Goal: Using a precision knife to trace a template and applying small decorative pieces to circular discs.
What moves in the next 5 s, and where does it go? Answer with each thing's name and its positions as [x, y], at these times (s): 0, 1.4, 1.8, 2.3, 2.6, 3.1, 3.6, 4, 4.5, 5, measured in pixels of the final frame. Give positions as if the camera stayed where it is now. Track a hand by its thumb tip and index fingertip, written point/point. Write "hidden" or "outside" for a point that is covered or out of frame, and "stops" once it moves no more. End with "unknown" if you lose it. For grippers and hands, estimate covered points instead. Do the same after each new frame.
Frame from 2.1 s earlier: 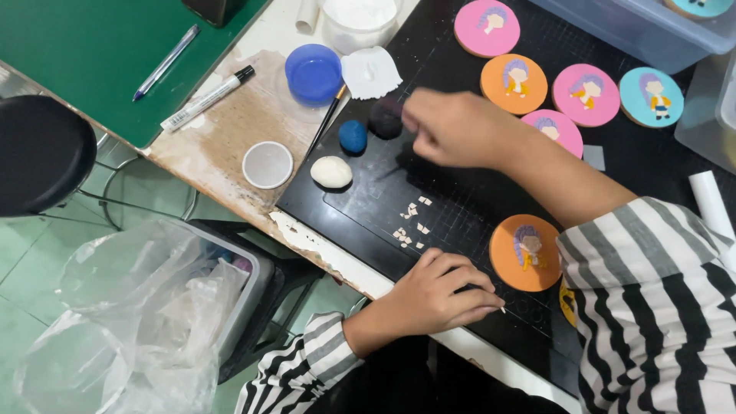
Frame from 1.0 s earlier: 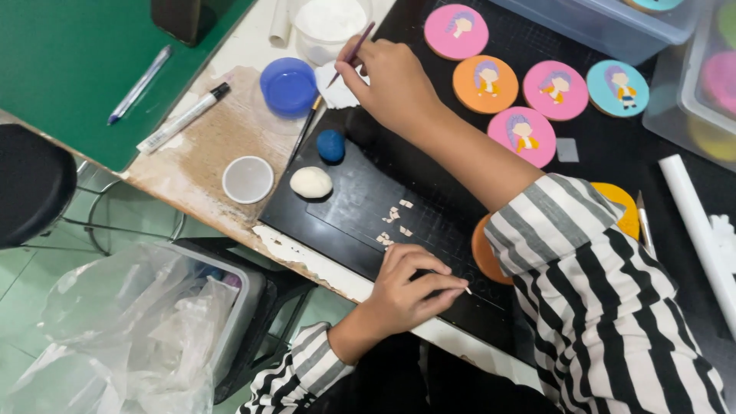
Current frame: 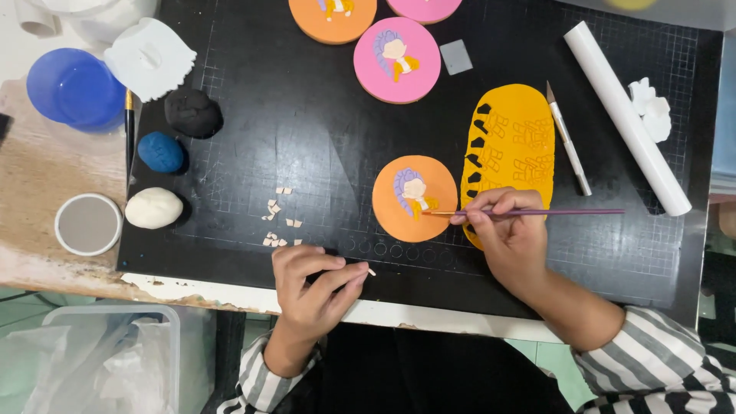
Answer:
purple paintbrush: [523, 212] [521, 223] [546, 214] [553, 210] [518, 141] [396, 55] [410, 111] [504, 141] [486, 142] [510, 133]
pink disc with girl figure: [397, 60] [397, 60] [397, 60] [397, 60] [397, 60] [391, 65] [387, 118] [393, 118] stops
right hand: [473, 212]/[494, 210] [467, 222]/[486, 219] [494, 208]/[515, 211] [503, 204]/[522, 207] [502, 133]/[487, 128] [373, 107]/[385, 38] [374, 160]/[389, 89] [460, 140]/[456, 134] [444, 147]/[461, 139] [469, 131]/[488, 128]

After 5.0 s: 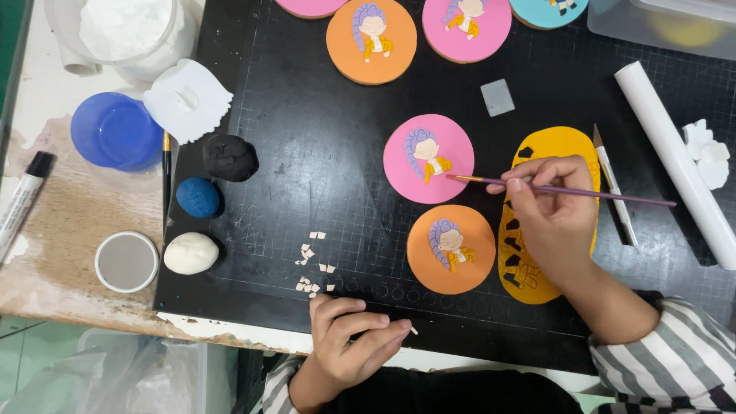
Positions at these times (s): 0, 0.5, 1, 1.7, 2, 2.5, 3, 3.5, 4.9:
purple paintbrush: [559, 190] [560, 185] [559, 185] [283, 196] [270, 188] stops
tiny beige fondant strip: [414, 330] [415, 328] [414, 329] [382, 354] [348, 340] [457, 323] [492, 304] [490, 304] hidden
left hand: [406, 323]/[405, 325] [409, 323]/[405, 324] [410, 323]/[405, 325] [371, 352]/[371, 347] [336, 345]/[336, 339] [445, 328]/[446, 331] [489, 320]/[486, 318] [484, 313]/[483, 311] [476, 314]/[473, 309]
right hand: [512, 183]/[535, 184] [513, 177]/[539, 179] [513, 177]/[537, 179] [278, 203]/[278, 201] [285, 194]/[265, 190] [470, 336]/[460, 315] [499, 307]/[495, 291] [498, 306]/[491, 291] [494, 317]/[480, 318]

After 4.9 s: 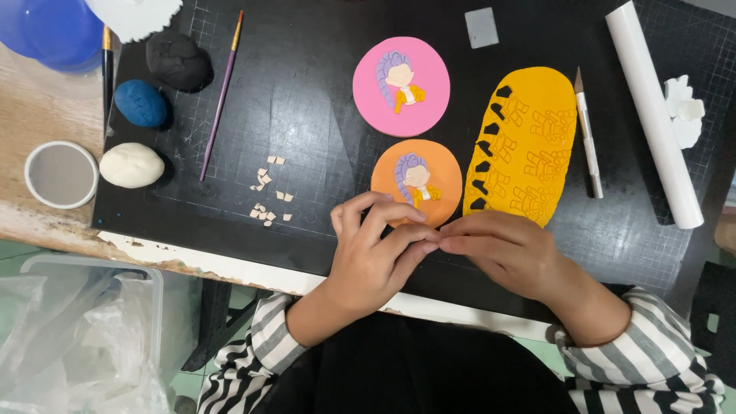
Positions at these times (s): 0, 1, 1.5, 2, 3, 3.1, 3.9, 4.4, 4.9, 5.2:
left hand: [434, 240]/[432, 236] [406, 218]/[412, 221] [400, 219]/[415, 211] [396, 223]/[409, 217] [409, 219]/[413, 210] [408, 219]/[415, 209] [411, 216]/[424, 200] [398, 219]/[407, 199] [407, 259]/[427, 253] [396, 291]/[418, 286]
right hand: [451, 244]/[437, 243] [425, 208]/[428, 204] [431, 204]/[428, 200] [448, 214]/[445, 209] [442, 221]/[435, 208] [443, 220]/[436, 209] [445, 221]/[439, 208] [442, 224]/[436, 206] stops

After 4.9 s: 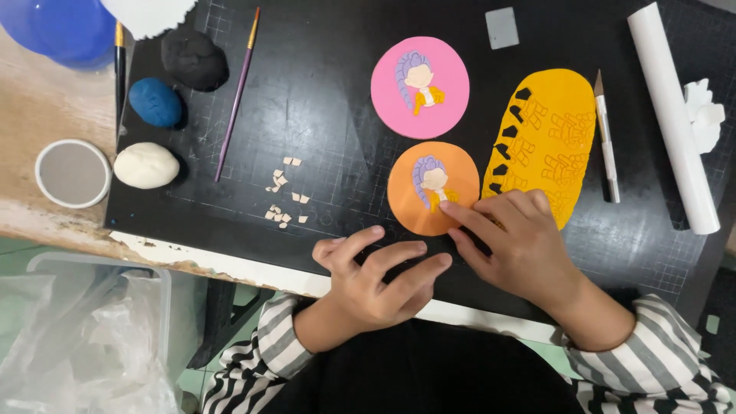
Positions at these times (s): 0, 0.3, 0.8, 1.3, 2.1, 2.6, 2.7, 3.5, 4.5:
left hand: [424, 264]/[447, 259] [413, 296]/[436, 292] [407, 310]/[424, 304] [410, 320]/[427, 312] stops
right hand: [451, 232]/[447, 210] [453, 228]/[446, 208] [457, 221]/[450, 206] [345, 213]/[332, 207] [280, 189]/[286, 184] [276, 186]/[285, 179] [278, 190]/[285, 182] [278, 181]/[283, 190] [280, 183]/[281, 180]

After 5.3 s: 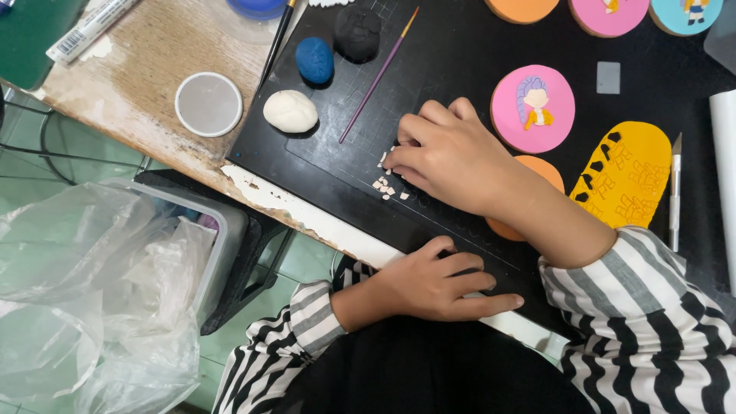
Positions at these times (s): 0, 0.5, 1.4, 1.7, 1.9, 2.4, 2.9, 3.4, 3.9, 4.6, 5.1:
tiny beige fondant bit: hidden hidden [553, 226] [551, 223] [551, 220] [545, 220] stops
left hand: [491, 309]/[519, 302] [494, 309]/[517, 301] [498, 282]/[520, 284] [497, 279]/[520, 279] [499, 280]/[520, 280] [497, 280]/[514, 279] [494, 282]/[515, 282] [497, 286]/[512, 284] [497, 287]/[512, 286] [493, 285]/[512, 285] [491, 282]/[512, 284]
right hand: [401, 167]/[401, 164] [391, 171]/[397, 167] [557, 235]/[556, 224] [550, 232]/[555, 223] [549, 228]/[555, 218] [546, 231]/[549, 217] [541, 232]/[545, 220] [536, 230]/[549, 222] [536, 227]/[546, 220] [529, 242]/[541, 220] [531, 243]/[553, 217]

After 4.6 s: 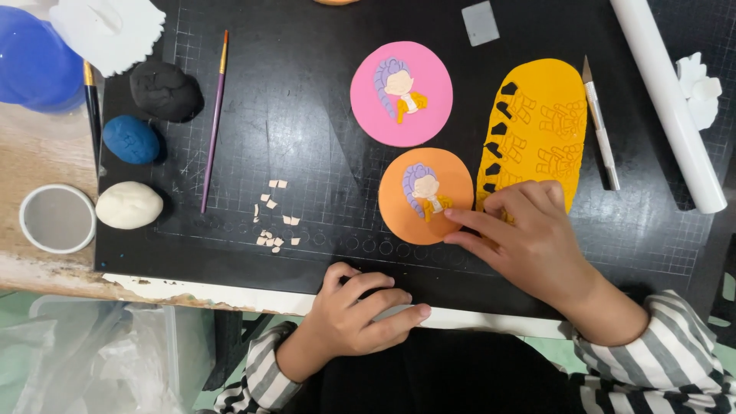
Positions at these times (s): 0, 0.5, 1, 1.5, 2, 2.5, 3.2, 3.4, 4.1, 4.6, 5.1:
left hand: [411, 308]/[423, 308] [410, 304]/[423, 308] [409, 304]/[423, 308] [419, 330]/[434, 327] [420, 357]/[394, 337] [416, 351]/[406, 333] [423, 355]/[393, 337] [427, 347]/[394, 331] [427, 343]/[396, 325] [428, 341]/[395, 327] [428, 336]/[399, 323]
right hand: [450, 238]/[450, 215] [453, 238]/[462, 208] [450, 244]/[456, 213] [468, 228]/[468, 210] [281, 216]/[261, 226] [248, 222]/[259, 217] [418, 224]/[413, 224] [442, 240]/[441, 233] [438, 233]/[437, 227] [467, 240]/[445, 224] [459, 253]/[439, 244]

